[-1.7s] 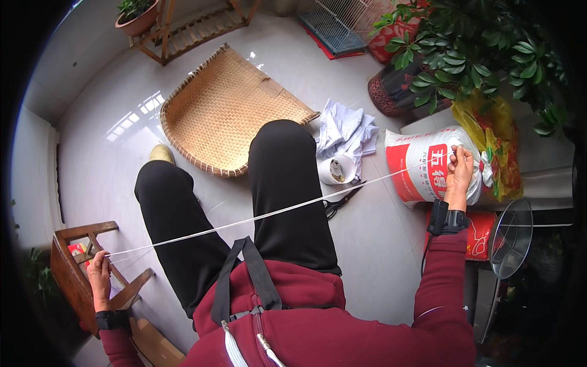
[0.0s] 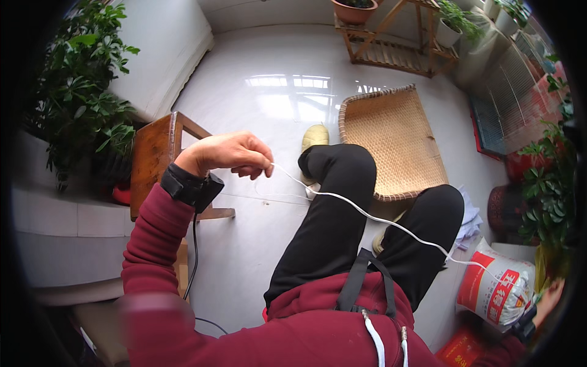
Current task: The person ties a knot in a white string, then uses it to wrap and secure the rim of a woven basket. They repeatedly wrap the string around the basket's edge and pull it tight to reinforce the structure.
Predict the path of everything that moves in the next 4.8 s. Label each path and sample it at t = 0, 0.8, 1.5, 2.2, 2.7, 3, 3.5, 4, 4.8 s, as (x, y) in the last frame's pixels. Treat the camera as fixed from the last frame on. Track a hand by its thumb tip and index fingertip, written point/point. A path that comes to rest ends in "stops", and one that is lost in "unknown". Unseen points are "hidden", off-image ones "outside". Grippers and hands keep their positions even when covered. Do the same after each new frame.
white string: (385, 221) (429, 186) (430, 245) (442, 265) (444, 242) (454, 234) (462, 259) (450, 288) (510, 236)
woven basket: (393, 142) (393, 142) (393, 142) (393, 142) (392, 148) (391, 150) (428, 126) (443, 181) (412, 193)
left hand: (270, 167)/(267, 178) (303, 167)/(303, 179) (328, 184)/(332, 186) (387, 234)/(381, 221) (364, 210)/(376, 188) (374, 205)/(380, 199) (404, 139)/(411, 134) (373, 205)/(385, 195) (451, 178)/(471, 151)

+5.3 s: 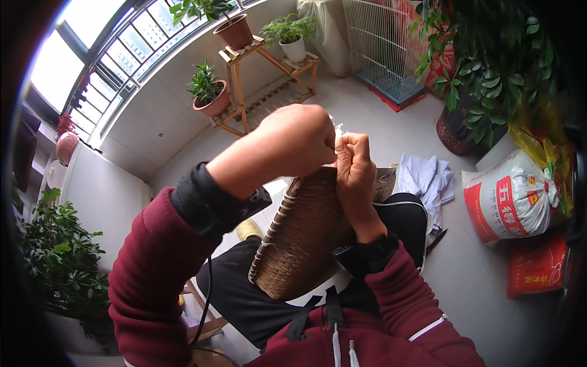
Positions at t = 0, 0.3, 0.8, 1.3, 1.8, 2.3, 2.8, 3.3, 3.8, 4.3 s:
white string: (417, 206) (416, 205) (413, 203) (413, 203) (411, 202) (413, 203) (416, 203) (421, 231) (413, 264) (416, 268)
woven basket: (307, 229) (307, 228) (307, 228) (317, 209) (316, 228) (315, 230) (315, 224) (322, 215) (328, 211) (330, 202)
left hand: (324, 152)/(315, 149) (331, 138)/(328, 136) (339, 136)/(336, 131) (328, 232)/(339, 213) (296, 213)/(284, 189) (310, 164)/(309, 161) (335, 154)/(349, 126) (305, 157)/(307, 149) (313, 153)/(324, 143) (318, 138)/(327, 134)
right hand: (338, 142)/(345, 142) (337, 143)/(341, 143) (343, 142)/(345, 143) (343, 140)/(347, 144) (343, 139)/(346, 142) (337, 139)/(341, 138) (340, 138)/(344, 139) (443, 154)/(441, 156) (379, 297)/(381, 285) (430, 256)/(428, 255)

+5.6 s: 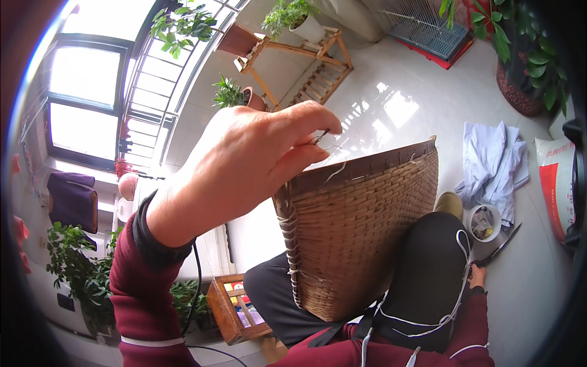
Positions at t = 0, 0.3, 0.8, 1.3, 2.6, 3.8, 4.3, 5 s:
woven basket: (353, 229) (349, 241) (346, 262) (339, 258) (332, 248) (333, 244) (332, 243) (337, 241)
large black scissors: (491, 257) (503, 270) outside (413, 340) (390, 282) (389, 285) (411, 251) (420, 297)
left hand: (320, 151)/(319, 135) (326, 177)/(331, 129) (323, 181)/(305, 170) (303, 172)/(285, 159) (316, 154)/(291, 139) (312, 130)/(290, 133) (311, 128)/(290, 134) (303, 147)/(297, 149)
right hand: (471, 264)/(475, 266) (492, 275)/(491, 282) (470, 307)/(497, 295) (417, 330)/(454, 305) (423, 298)/(457, 266) (438, 290)/(473, 255) (468, 281)/(506, 228) (468, 255)/(487, 237)

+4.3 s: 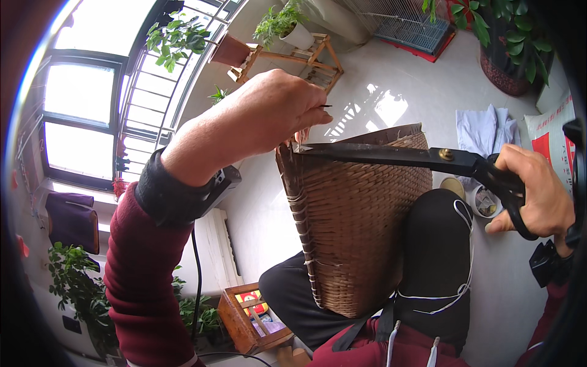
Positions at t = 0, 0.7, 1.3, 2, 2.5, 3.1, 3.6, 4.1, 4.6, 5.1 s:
woven basket: (353, 220) (358, 217) (351, 217) (361, 221) (355, 221) (352, 223) (343, 223) (351, 229) (338, 195) (385, 203)
large black scissors: (444, 158) (468, 154) (317, 78) (320, 77) (321, 74) (325, 74) (346, 67) (363, 59) (510, 113) (516, 270)
left hand: (324, 113)/(303, 120) (317, 130)/(310, 134) (283, 113)/(273, 123) (310, 173)/(310, 148) (313, 235)/(308, 209) (188, 129)/(199, 111) (282, 149)/(290, 146) (350, 211)/(345, 186) (337, 198)/(334, 176) (357, 237)/(348, 225)
right hand: (485, 238)/(510, 183) (479, 218)/(493, 199) (336, 148)/(352, 131) (336, 149)/(354, 130) (337, 146)/(356, 129) (338, 146)/(357, 128) (348, 143)/(365, 128) (361, 138)/(379, 124) (506, 169)/(518, 167) (502, 282)/(506, 290)

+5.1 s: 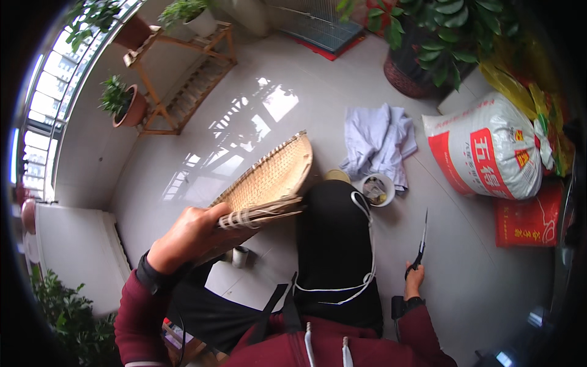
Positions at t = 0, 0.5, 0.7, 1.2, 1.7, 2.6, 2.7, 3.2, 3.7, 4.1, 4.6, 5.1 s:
woven basket: (261, 197) (274, 202) (271, 204) (240, 231) (222, 235) (202, 244) (199, 247) (190, 249) (188, 255) (186, 258) (206, 230) (207, 244)
large black scissors: (420, 250) (413, 238) (427, 212) hidden hidden hidden hidden hidden hidden hidden hidden hidden
left hand: (235, 234)/(224, 223) (274, 247)/(266, 236) (276, 249)/(267, 239) (266, 289)/(260, 284) (272, 313)/(258, 276) (237, 310)/(227, 285) (232, 309)/(221, 286) (213, 300)/(199, 290) (225, 310)/(208, 306) (223, 351)/(209, 343) (222, 280)/(238, 254) (193, 302)/(200, 287)
right hand: (407, 262)/(413, 268) (393, 254)/(395, 253) (407, 234)/(407, 233) (297, 318)/(285, 225) (251, 340)/(245, 228) (243, 341)/(230, 221) (246, 346)/(225, 220) (244, 339)/(231, 207) (227, 326)/(228, 206) (242, 321)/(236, 212) (233, 337)/(303, 181) (272, 343)/(289, 221)

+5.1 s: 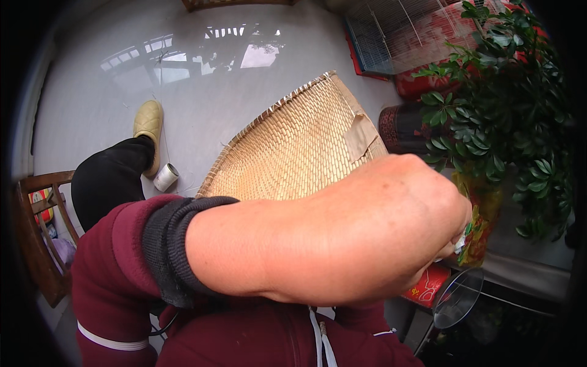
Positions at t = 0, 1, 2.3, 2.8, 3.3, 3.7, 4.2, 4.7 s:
woven basket: (298, 165) (288, 176) (313, 173) (269, 181) (284, 178) (281, 177) (271, 182) (276, 182)
left hand: (434, 239)/(422, 226) (339, 260)/(355, 231) (338, 239)/(351, 208) (233, 255)/(241, 220) (234, 256)/(245, 231) (248, 256)/(252, 232) (251, 252)/(255, 231) (252, 250)/(256, 231)
right hand: (393, 287)/(399, 193) (395, 283)/(395, 214) (437, 246)/(419, 187) (445, 238)/(437, 198) (446, 232)/(449, 224) (444, 236)/(453, 226) (456, 230)/(459, 226) (455, 230)/(457, 226)

